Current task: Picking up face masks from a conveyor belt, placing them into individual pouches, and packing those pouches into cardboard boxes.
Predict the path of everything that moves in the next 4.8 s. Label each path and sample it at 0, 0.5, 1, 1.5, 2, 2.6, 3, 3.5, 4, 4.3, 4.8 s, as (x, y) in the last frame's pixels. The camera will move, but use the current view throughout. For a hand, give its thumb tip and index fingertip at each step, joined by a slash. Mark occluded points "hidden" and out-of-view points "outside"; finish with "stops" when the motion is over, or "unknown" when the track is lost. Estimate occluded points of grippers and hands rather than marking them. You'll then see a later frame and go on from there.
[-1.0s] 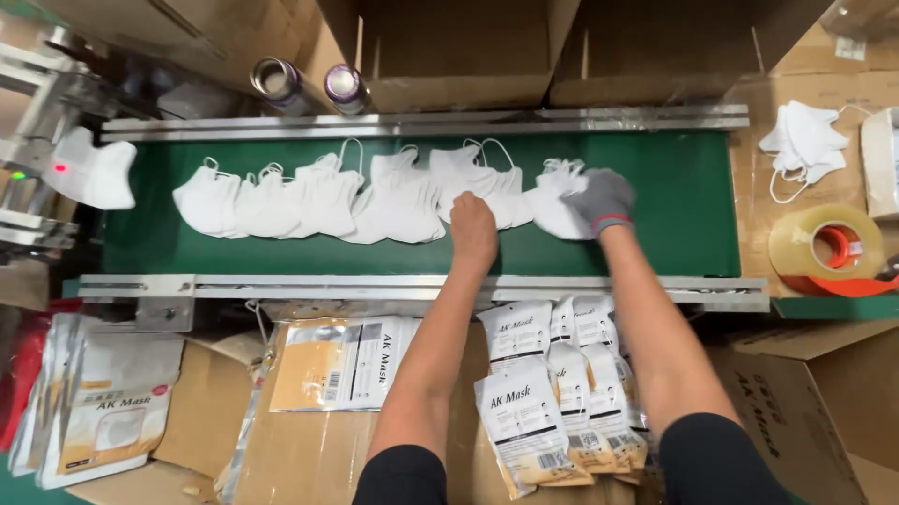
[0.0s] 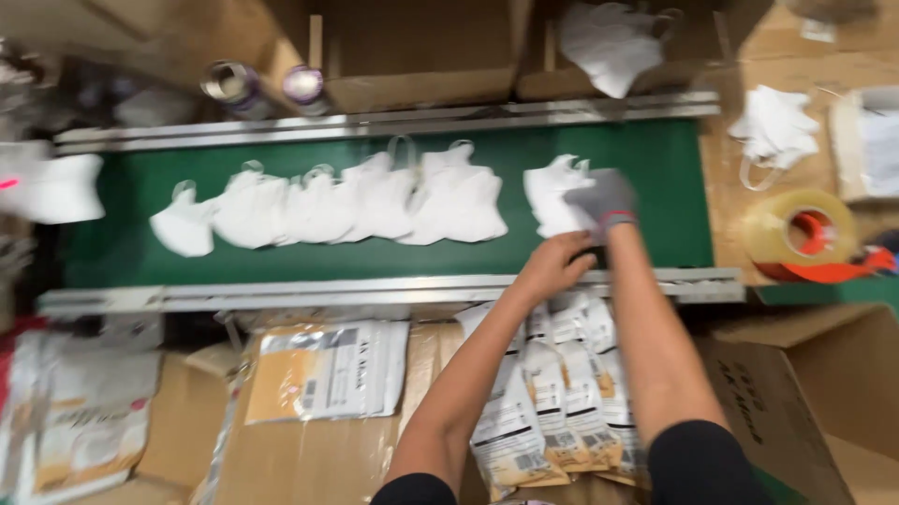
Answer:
stack of white face masks: (559, 196) (488, 212) (523, 204) (523, 188) (395, 221) (414, 235) (429, 224) (395, 257) (397, 252) (435, 274) (412, 296)
left hand: (578, 260)/(573, 244) (417, 235)/(412, 229) (456, 216)/(454, 213) (393, 209)/(380, 207) (395, 248)/(371, 211) (417, 261)/(387, 199) (445, 247)/(416, 200) (373, 260)/(371, 248) (390, 315)/(379, 303) (365, 354)/(360, 354) (369, 327)/(369, 324)
right hand: (560, 193)/(584, 186) (488, 215)/(498, 200) (522, 201)/(528, 180) (510, 184)/(519, 148) (412, 231)/(416, 184) (440, 255)/(426, 191) (429, 251)/(435, 185) (488, 229)/(490, 205) (413, 262)/(413, 221) (442, 275)/(447, 246) (425, 300)/(426, 273)

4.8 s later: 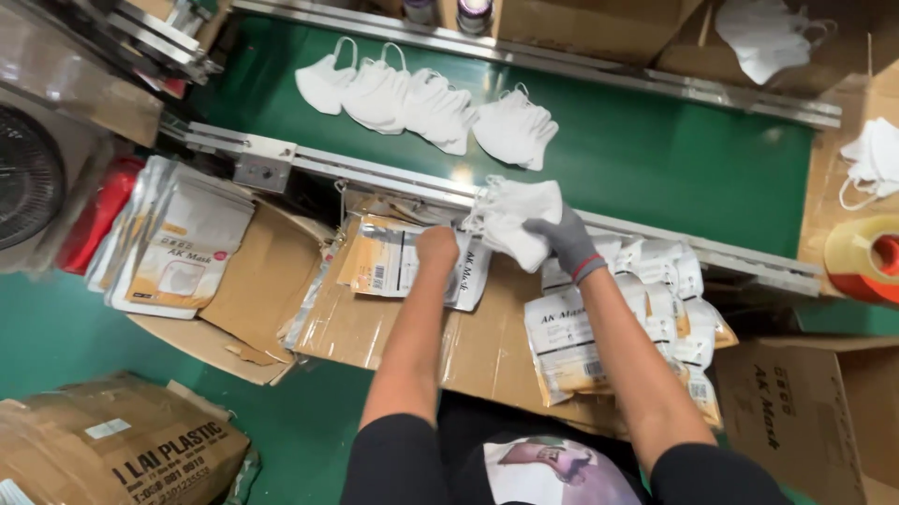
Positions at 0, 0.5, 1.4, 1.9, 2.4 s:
stack of white face masks: (517, 217) (461, 247) hidden hidden hidden
white and orange AK Mask pouch: (413, 261) (400, 268) (521, 272) (527, 363) (529, 333)
left hand: (445, 246)/(445, 245) (462, 268)/(454, 254) (523, 305)/(545, 301) (500, 287)/(499, 284) (514, 251)/(510, 249)
right hand: (532, 223)/(534, 202) (489, 251)/(482, 240) (542, 274)/(540, 255) (545, 331)/(564, 306) (563, 333)/(558, 325)

